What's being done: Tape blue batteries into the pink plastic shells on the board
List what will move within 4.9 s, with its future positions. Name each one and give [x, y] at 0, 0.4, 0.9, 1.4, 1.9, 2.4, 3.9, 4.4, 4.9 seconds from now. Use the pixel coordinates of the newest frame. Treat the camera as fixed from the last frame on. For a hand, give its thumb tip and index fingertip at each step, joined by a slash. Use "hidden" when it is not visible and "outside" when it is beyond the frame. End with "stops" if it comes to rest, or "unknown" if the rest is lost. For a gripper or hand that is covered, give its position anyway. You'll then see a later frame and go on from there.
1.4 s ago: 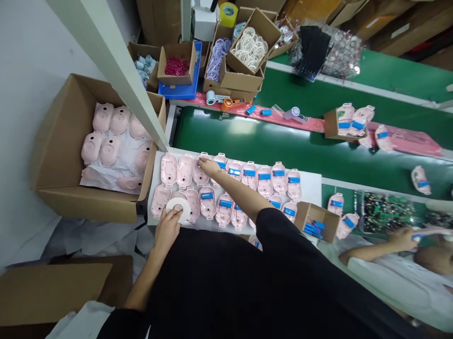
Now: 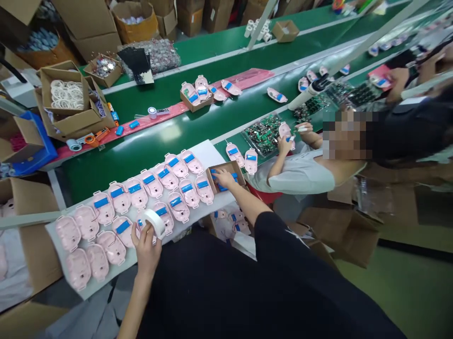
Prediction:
white tape roll: [154, 223] [176, 224] [194, 227] [167, 255] [108, 283] [83, 305] [79, 306] [81, 308] [91, 298]
blue battery: hidden [225, 170] [207, 215] [173, 215] [97, 255] [84, 222] [93, 220] [93, 223] [95, 224]
left hand: [157, 235]/[157, 227] [179, 235]/[185, 226] [186, 240]/[198, 228] [164, 268]/[170, 254] [108, 301]/[114, 288] [84, 316]/[88, 306] [82, 318]/[82, 307] [83, 319]/[83, 309] [94, 310]/[93, 299]
right hand: [216, 179]/[211, 175] [223, 175]/[223, 170] [208, 221]/[204, 219] [171, 210]/[170, 202] [104, 259]/[111, 252] [93, 224]/[90, 220] [88, 222]/[94, 209] [90, 226]/[90, 215] [96, 225]/[92, 215]

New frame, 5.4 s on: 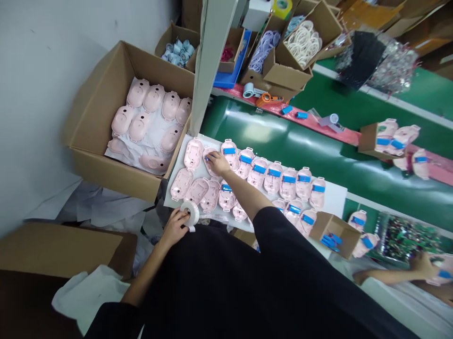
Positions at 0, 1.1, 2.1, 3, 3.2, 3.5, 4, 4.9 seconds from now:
white tape roll: [190, 212] [288, 193] [339, 256] [249, 231] [202, 223] [184, 219] [202, 214] [218, 208]
blue battery: hidden hidden [389, 262] [277, 206] [252, 190] [218, 191] [213, 188] [214, 189]
left hand: [185, 224]/[192, 217] [284, 208]/[290, 200] [330, 260]/[343, 259] [244, 238]/[253, 237] [199, 233]/[207, 228] [183, 227]/[187, 222] [197, 224]/[203, 219] [207, 214]/[216, 213]
right hand: [208, 161]/[205, 156] [280, 246]/[280, 242] [385, 273]/[372, 246] [283, 203]/[281, 188] [249, 193]/[252, 182] [214, 197]/[213, 193] [215, 193]/[209, 188] [223, 190]/[221, 183]

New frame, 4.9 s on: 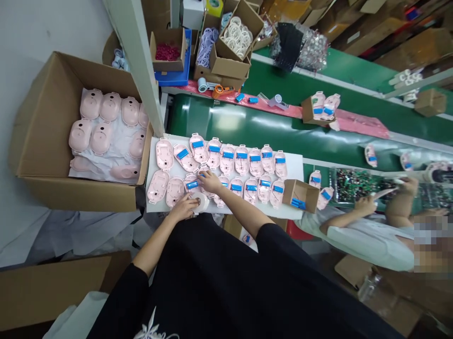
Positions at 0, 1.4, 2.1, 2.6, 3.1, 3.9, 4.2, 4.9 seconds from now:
white tape roll: [200, 202] [282, 205] [284, 211] [222, 217] [161, 219] [176, 207] [174, 206] [266, 177]
blue battery: hidden [306, 190] [301, 211] [246, 177] [175, 188] [174, 188] [173, 187] [177, 184]
left hand: [191, 209]/[199, 206] [282, 218]/[286, 210] [275, 219]/[291, 214] [220, 228]/[226, 219] [166, 228]/[167, 220] [177, 218]/[179, 211] [176, 218]/[177, 212] [262, 187]/[269, 184]
right hand: [201, 183]/[198, 177] [310, 189]/[305, 189] [308, 216]/[293, 197] [249, 180]/[247, 173] [178, 194]/[169, 190] [177, 193]/[169, 189] [178, 195]/[168, 189] [275, 211]/[262, 214]

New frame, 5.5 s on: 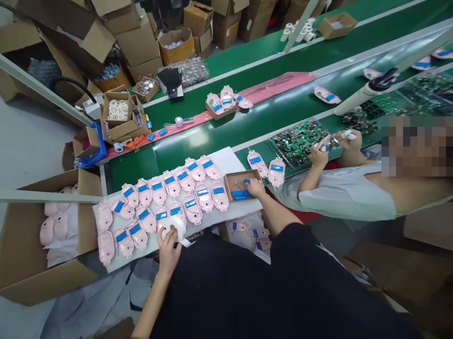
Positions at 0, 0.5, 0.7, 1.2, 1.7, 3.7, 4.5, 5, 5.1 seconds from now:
white tape roll: [175, 227] [182, 233] [172, 236] [132, 248] [116, 263] [188, 229] [176, 239] [109, 280] [103, 290]
blue battery: [247, 182] [191, 218] [176, 227] [130, 202] [105, 215] stops
blue battery: hidden hidden hidden hidden hidden hidden [179, 227] [121, 239] [116, 241]
left hand: [178, 238]/[180, 230] [175, 242]/[186, 234] [164, 248]/[175, 239] [121, 259]/[127, 249] [99, 275]/[101, 265] [180, 239]/[192, 230] [164, 249]/[173, 243] [102, 294]/[106, 285] [95, 304]/[98, 295]
right hand: [246, 183]/[246, 183] [192, 227]/[189, 215] [174, 239]/[173, 228] [129, 201]/[134, 192] [111, 215]/[109, 212] unknown

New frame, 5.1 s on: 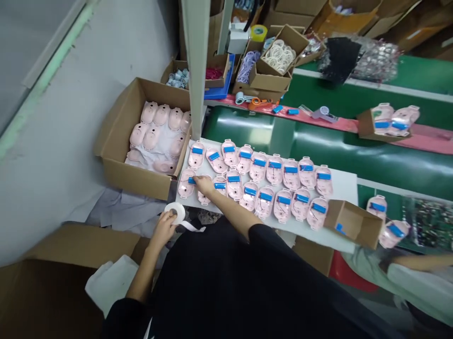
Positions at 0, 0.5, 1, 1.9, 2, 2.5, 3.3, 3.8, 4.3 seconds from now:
white tape roll: [175, 213] [167, 217] [171, 187] [380, 242] [380, 242] hidden hidden hidden hidden
pink plastic shell: [264, 202] [264, 202] [264, 202] [264, 202] [264, 202] [264, 202] [264, 202] [264, 202] [313, 131]
pink plastic shell: [317, 213] [317, 213] [317, 213] [317, 213] [317, 213] [317, 213] [317, 213] [327, 218] [334, 136]
left hand: [176, 222]/[179, 216] [167, 225]/[168, 220] [179, 196]/[177, 189] unknown
right hand: [195, 185]/[193, 180] [185, 177]/[184, 176] [190, 182]/[188, 179] [361, 227]/[353, 231] [349, 227]/[340, 231] unknown

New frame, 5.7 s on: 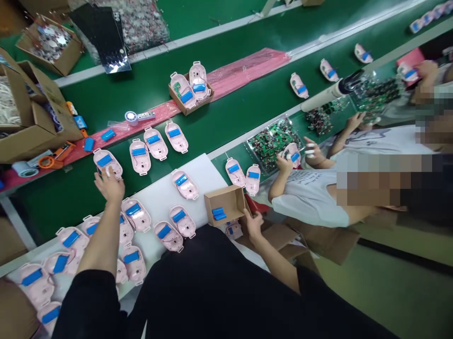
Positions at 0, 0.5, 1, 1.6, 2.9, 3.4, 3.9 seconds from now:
small cardboard battery box: [226, 206] [217, 199] stops
pink plastic shell: [168, 236] [168, 238] [166, 238] [163, 241] [116, 177] [116, 170] [116, 170]
pink plastic shell: [183, 221] [183, 221] [185, 225] [122, 164] [136, 158] stops
pink plastic shell: [137, 214] [137, 214] [137, 214] [137, 214] [137, 214] [94, 210] [108, 227]
pink plastic shell: [123, 226] [123, 226] [123, 226] [123, 226] [92, 238] [74, 222] [95, 205]
pink plastic shell: hidden hidden hidden hidden hidden [179, 216] [205, 129]
left hand: [121, 177]/[112, 167] [175, 245]/[170, 251] [162, 252]/[165, 255] [157, 251]/[158, 259] [94, 252]/[100, 241] [80, 233]/[86, 226] [118, 242]/[121, 233]
right hand: [245, 210]/[250, 211] [217, 219]/[220, 226] [188, 235]/[194, 243] [116, 185]/[121, 192] [111, 190]/[118, 188] [182, 221]/[187, 219] [207, 135]/[211, 138]

